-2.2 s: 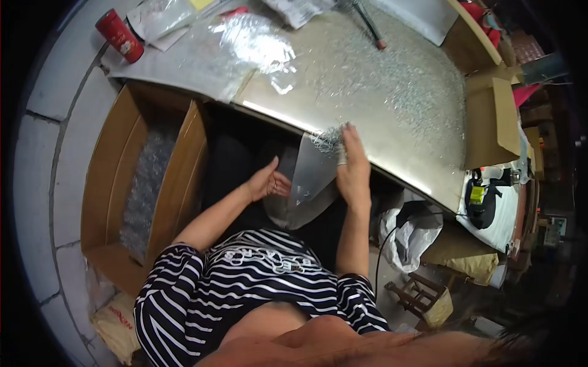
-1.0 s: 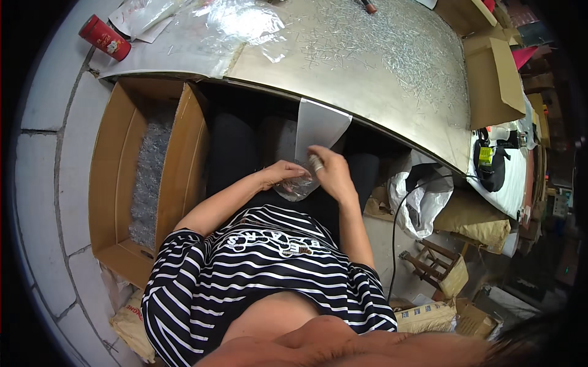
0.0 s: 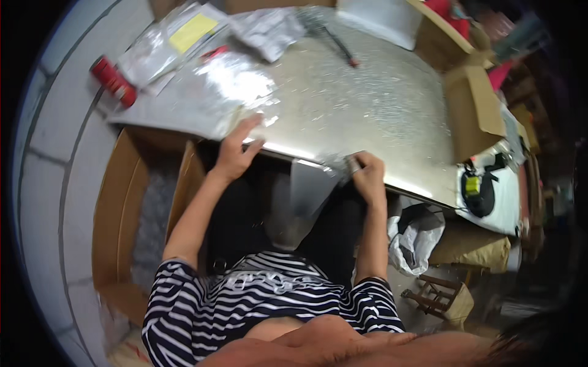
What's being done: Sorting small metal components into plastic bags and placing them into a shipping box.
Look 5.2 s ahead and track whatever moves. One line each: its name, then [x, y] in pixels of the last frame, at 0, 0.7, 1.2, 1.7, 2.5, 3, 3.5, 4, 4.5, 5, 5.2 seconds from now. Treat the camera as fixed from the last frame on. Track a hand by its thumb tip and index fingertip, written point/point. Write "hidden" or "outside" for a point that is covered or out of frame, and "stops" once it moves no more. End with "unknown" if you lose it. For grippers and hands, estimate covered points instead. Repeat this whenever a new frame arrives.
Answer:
small clear plastic bag: [335, 167] [426, 160] [441, 157] [450, 172] stops
small clear plastic bag: [248, 122] [246, 125] [248, 134] [258, 137] [286, 234] [291, 219] [287, 238] [295, 210] [294, 217] [294, 225] [291, 227]
left hand: [262, 142]/[261, 120] [251, 155]/[252, 139] [248, 156]/[251, 147] [259, 132]/[258, 138] [283, 223]/[280, 219] [283, 222]/[283, 216] [285, 222]/[285, 219] [291, 207]/[289, 196] [269, 189]/[286, 208] [295, 231]/[299, 217] [292, 237]/[298, 223]
right hand: [350, 159]/[351, 160] [432, 156]/[431, 152] [448, 158]/[448, 156] [371, 137]/[372, 121] [307, 226]/[308, 225] [349, 187]/[348, 182] [295, 228]/[294, 220] [361, 160]/[362, 153] [328, 185]/[324, 169] [306, 224]/[297, 212] [306, 217]/[301, 206]

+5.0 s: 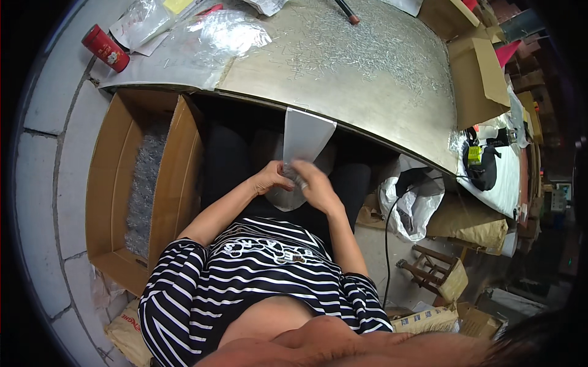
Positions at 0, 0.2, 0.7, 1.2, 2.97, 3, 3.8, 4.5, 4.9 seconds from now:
small clear plastic bag: [291, 176] [289, 181] [300, 176] [449, 143] stops
small clear plastic bag: hidden hidden hidden hidden [285, 166] [287, 168] [295, 158] [294, 166] [293, 170]
left hand: [292, 185]/[298, 171] [289, 191]/[296, 178] [301, 177]/[307, 172] [292, 172]/[298, 173] [289, 153]/[289, 148] [289, 157]/[289, 152] [289, 157]/[288, 149] [270, 139]/[290, 159] [268, 140]/[283, 163]
right hand: [305, 177]/[295, 163] [305, 169]/[300, 157] [307, 171]/[307, 166] [453, 156]/[456, 149] [298, 160]/[299, 153] [298, 165]/[297, 157] [354, 85]/[349, 70] [335, 93]/[335, 80] [332, 127]/[322, 106]

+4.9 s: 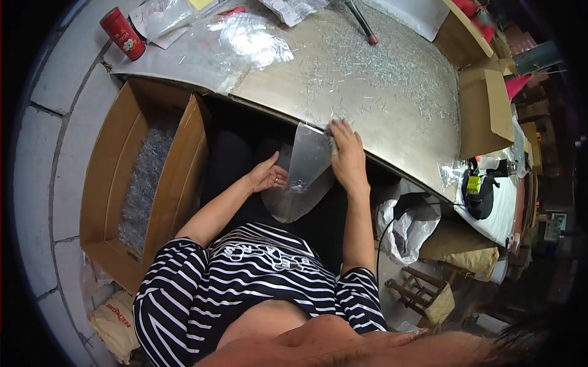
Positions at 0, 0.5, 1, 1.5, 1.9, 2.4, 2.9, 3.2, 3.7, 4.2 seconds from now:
small clear plastic bag: [296, 185] [298, 186] [299, 187] [297, 189] [293, 196] [418, 179] [453, 175] [451, 170] stops
small clear plastic bag: hidden hidden hidden hidden hidden hidden hidden hidden [263, 88] [302, 154]
left hand: [274, 152]/[286, 177] [285, 159]/[307, 174] [289, 172]/[310, 178] [297, 198]/[302, 188] [297, 182]/[305, 190] [308, 184]/[304, 193] [358, 137]/[367, 122] [276, 75]/[268, 51] [267, 113]/[270, 101] [301, 143]/[299, 146]
right hand: [339, 148]/[332, 126] [341, 132]/[336, 117] [341, 168]/[337, 154] [318, 184]/[316, 168] [311, 186]/[314, 171] [429, 177]/[431, 178] [453, 176]/[454, 175] [409, 130]/[411, 120] [315, 95]/[311, 79] [309, 145]/[315, 132]

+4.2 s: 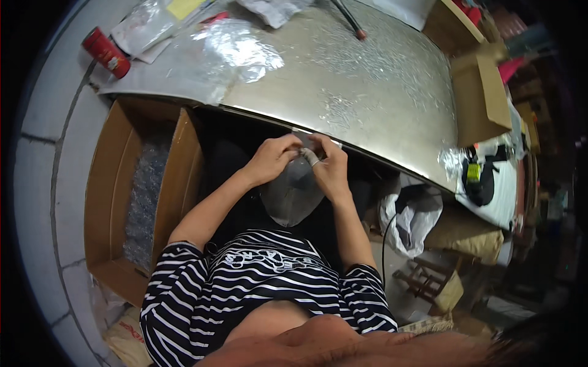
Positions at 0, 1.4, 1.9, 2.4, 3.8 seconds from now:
small clear plastic bag: [300, 165] [297, 196] [290, 203] [391, 167] [445, 166]
left hand: [297, 150]/[296, 153] [281, 164]/[301, 183] [292, 203]/[298, 196] [291, 163]/[304, 164] [261, 95]/[259, 97]
right hand: [306, 151]/[310, 137] [335, 172]/[330, 159] [298, 198]/[294, 187] [397, 164]/[396, 160] [347, 122]/[341, 102]

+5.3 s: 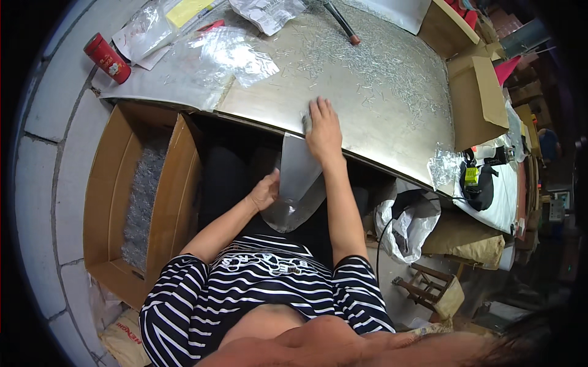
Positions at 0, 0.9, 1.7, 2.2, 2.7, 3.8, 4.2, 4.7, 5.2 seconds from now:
small clear plastic bag: [288, 203] [285, 208] [344, 166] [437, 161] [442, 162] stops
small clear plastic bag: hidden hidden [271, 205] [269, 192] [267, 178] [275, 206] [290, 184] [289, 194] [291, 194]
left hand: [274, 164]/[290, 180] [288, 195]/[297, 199] [275, 194]/[271, 196] [268, 171]/[268, 174] [264, 159]/[264, 164] [277, 191]/[279, 191] [283, 184]/[283, 169] [262, 162]/[282, 183] [284, 200]/[295, 189]
right hand: [313, 122]/[311, 102] [300, 198]/[297, 186] [353, 163]/[352, 164] [437, 162]/[439, 160] [439, 110]/[447, 106] [287, 205]/[285, 202] [359, 150]/[358, 141] [320, 159]/[318, 139] [321, 191]/[315, 177]

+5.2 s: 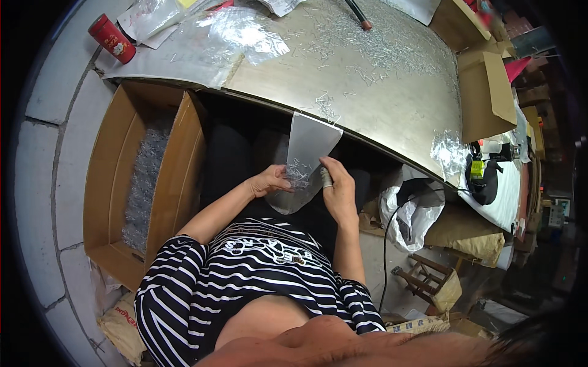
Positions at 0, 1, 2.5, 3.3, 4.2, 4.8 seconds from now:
small clear plastic bag: [297, 176] [283, 188] [318, 131] [278, 153] [272, 154] [368, 146]
left hand: [290, 182]/[301, 171] [287, 180]/[290, 184] [285, 147]/[294, 155] [268, 136]/[278, 135] [262, 137]/[273, 129] [247, 134]/[264, 134]
right hand: [328, 173]/[323, 159] [315, 166]/[311, 153] [334, 120]/[337, 122] [293, 136]/[292, 133] [291, 142]/[292, 144] [365, 127]/[363, 135]

